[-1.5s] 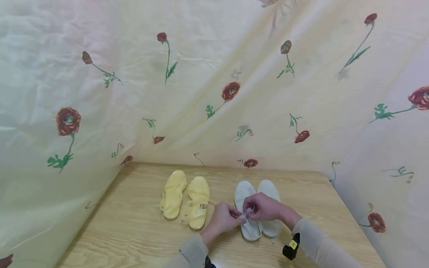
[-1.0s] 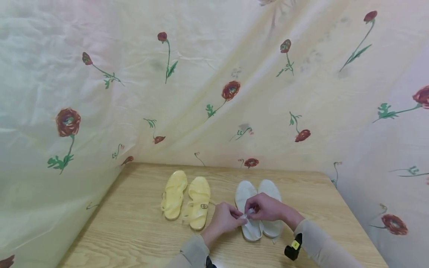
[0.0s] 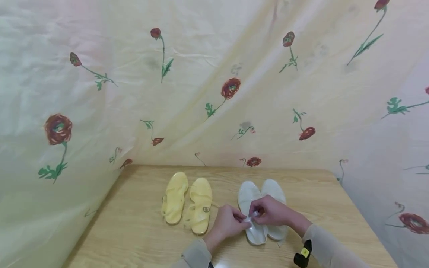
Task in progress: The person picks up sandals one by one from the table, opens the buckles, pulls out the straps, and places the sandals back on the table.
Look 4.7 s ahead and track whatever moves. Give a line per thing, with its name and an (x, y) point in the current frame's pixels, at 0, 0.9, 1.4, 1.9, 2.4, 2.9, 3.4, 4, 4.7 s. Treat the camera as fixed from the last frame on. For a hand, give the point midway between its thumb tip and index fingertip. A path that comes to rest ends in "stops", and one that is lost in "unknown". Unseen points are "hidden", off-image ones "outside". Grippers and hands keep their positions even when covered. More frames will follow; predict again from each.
left hand: (255, 222) (255, 220) (256, 222) (256, 219) (256, 219) (254, 222) (254, 223) (254, 222) (244, 199)

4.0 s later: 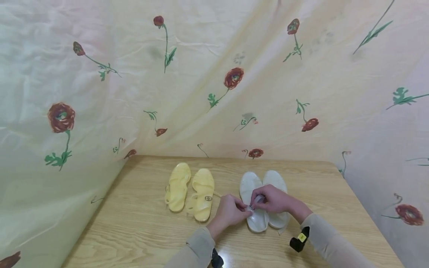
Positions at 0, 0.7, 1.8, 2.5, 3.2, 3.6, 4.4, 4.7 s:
left hand: (257, 211) (247, 190) (260, 206) (261, 206) (260, 205) stops

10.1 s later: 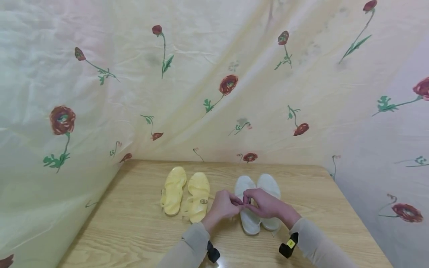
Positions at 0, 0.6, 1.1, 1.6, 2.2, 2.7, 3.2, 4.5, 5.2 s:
right hand: (251, 206) (253, 210) (256, 212) (252, 208) (254, 210) (252, 210) (254, 210) (256, 209) (260, 204)

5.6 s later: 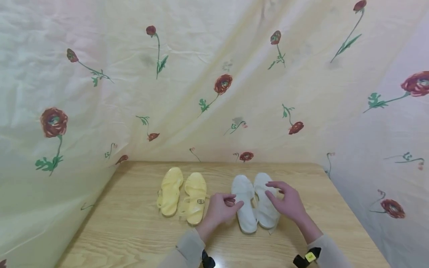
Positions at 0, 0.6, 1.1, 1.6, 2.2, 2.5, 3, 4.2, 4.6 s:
white sandal: (245, 204) (245, 204) (244, 204) (227, 189) (221, 188) stops
white sandal: (265, 201) (266, 201) (267, 201) (267, 201) (266, 201) (266, 200) (267, 201) (251, 202) (250, 201)
left hand: (248, 200) (258, 217) (250, 210) (229, 190) (230, 193) (255, 192) (281, 200) (267, 202) (265, 205)
right hand: (273, 189) (273, 211) (275, 212) (275, 211) (281, 209) (285, 205) (285, 207) (270, 206) (268, 207)

